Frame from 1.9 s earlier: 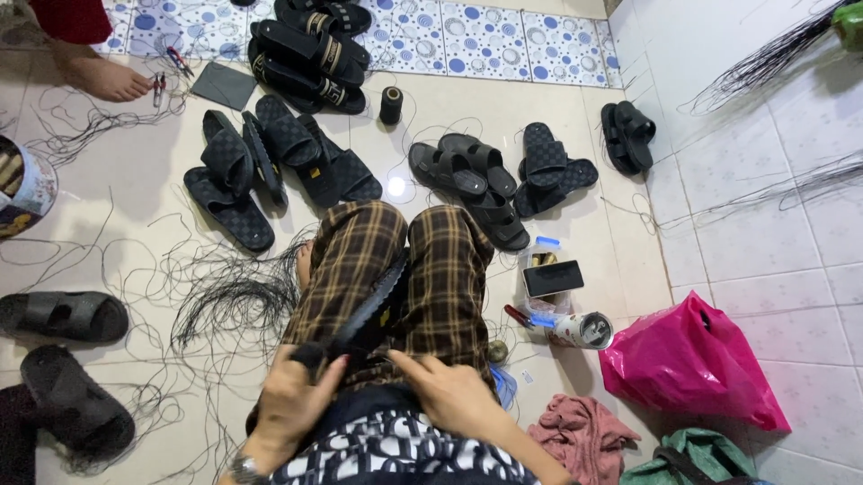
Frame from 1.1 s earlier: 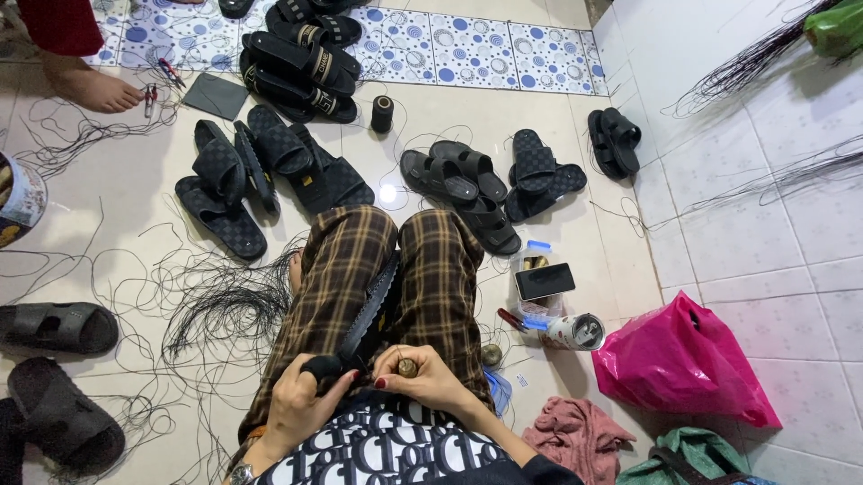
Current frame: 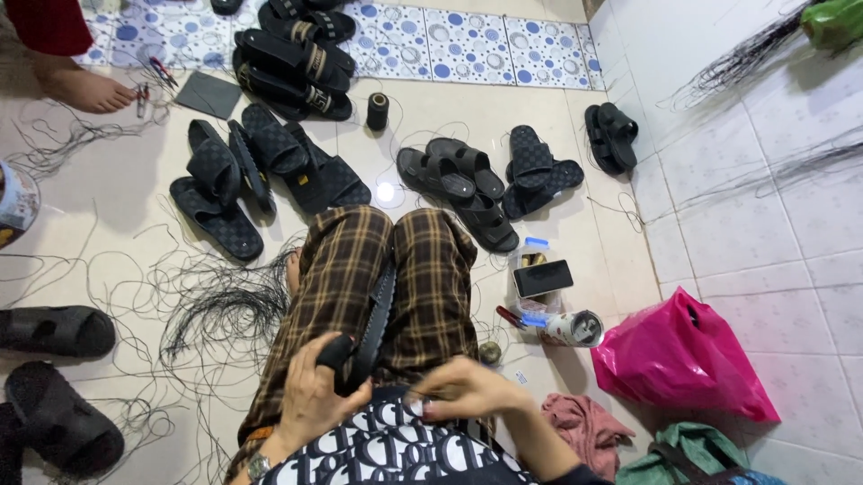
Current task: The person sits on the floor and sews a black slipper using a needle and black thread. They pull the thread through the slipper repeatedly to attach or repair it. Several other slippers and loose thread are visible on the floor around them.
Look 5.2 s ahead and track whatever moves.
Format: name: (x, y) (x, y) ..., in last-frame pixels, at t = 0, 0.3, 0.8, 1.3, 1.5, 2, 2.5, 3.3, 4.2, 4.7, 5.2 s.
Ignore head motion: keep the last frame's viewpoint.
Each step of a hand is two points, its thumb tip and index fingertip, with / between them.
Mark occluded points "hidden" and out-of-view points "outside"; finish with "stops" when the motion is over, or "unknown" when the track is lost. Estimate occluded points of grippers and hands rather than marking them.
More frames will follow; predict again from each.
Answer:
black checkered slipper: (372, 327) (374, 326) (369, 323) (384, 325) (384, 325) (384, 325) (387, 314) (463, 256) (515, 154) stops
wooden-handled sewing awl: (421, 396) hidden hidden hidden hidden hidden (392, 372) (565, 305) hidden hidden (492, 270)
left hand: (371, 378)/(343, 339) (374, 379)/(344, 342) (370, 374)/(341, 358) (125, 391)/(104, 404) (138, 392)/(115, 416) (165, 378)/(157, 391) (208, 371)/(189, 376) (248, 336)/(233, 322) (317, 186)/(306, 185) (318, 202)/(315, 214) (284, 179)/(287, 182)
right hand: (425, 413)/(409, 402) (461, 424)/(444, 412) (557, 442)/(571, 438) (543, 323)/(548, 297) (517, 306)/(522, 273) (452, 349)/(451, 303) (377, 375)/(394, 311) (539, 298)/(540, 264) (463, 238)/(466, 232) (466, 251)/(467, 246) (484, 249)/(484, 242)

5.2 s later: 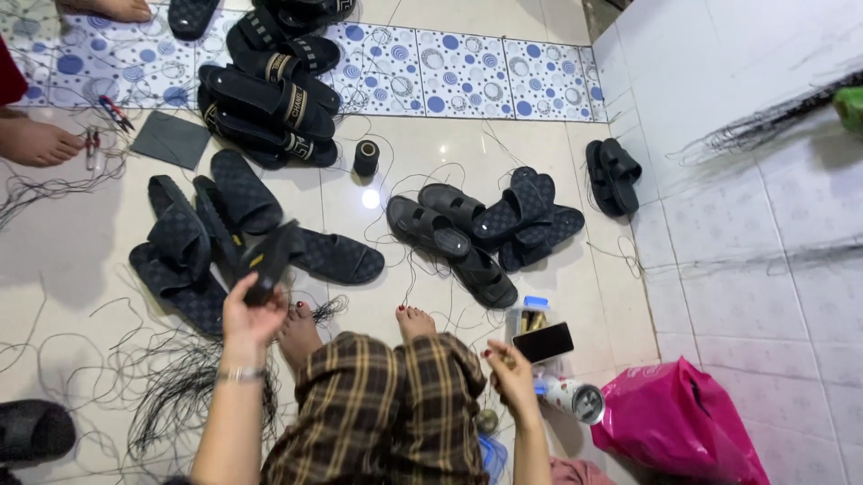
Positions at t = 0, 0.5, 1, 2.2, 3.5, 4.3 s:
black checkered slipper with yellow label: (270, 260) (407, 415) (381, 419) (390, 412) (375, 404) (376, 428)
wooden-handled sewing awl: (496, 380) outside outside outside hidden hidden
left hand: (262, 277)/(265, 275) outside/(395, 484) outside/(387, 443) outside/(393, 445) outside (216, 373)/(205, 366)
right hand: (487, 356)/(487, 343) outside/(428, 415) (381, 467)/(392, 418) outside outside (447, 376)/(450, 374)

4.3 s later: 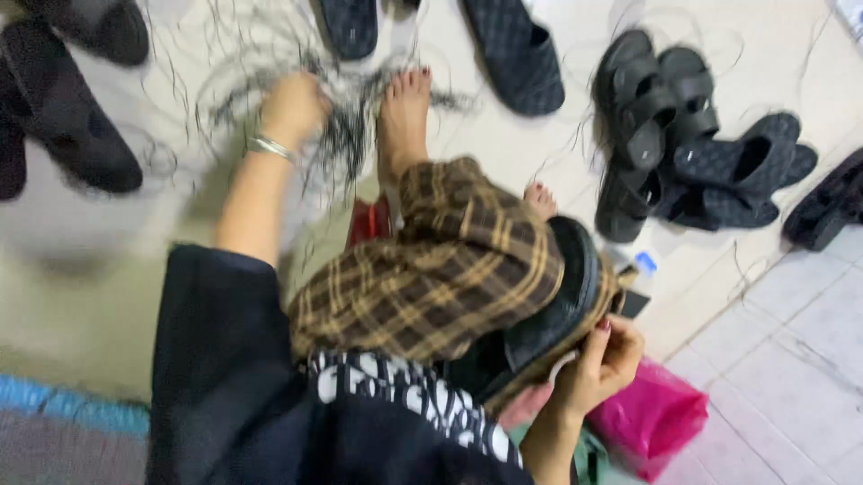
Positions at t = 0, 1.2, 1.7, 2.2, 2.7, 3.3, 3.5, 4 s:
wooden-handled sewing awl: hidden outside outside outside outside outside outside (495, 413)
black thread strand: (299, 108) (770, 323) outside (460, 477) (485, 476) outside (370, 397) (446, 372)
left hand: (320, 99)/(310, 80) (370, 259)/(396, 254) unknown
right hand: (605, 324)/(607, 323) (753, 318)/(738, 298) outside outside outside (486, 473)/(481, 467) (506, 441)/(520, 420) (509, 414)/(488, 405)

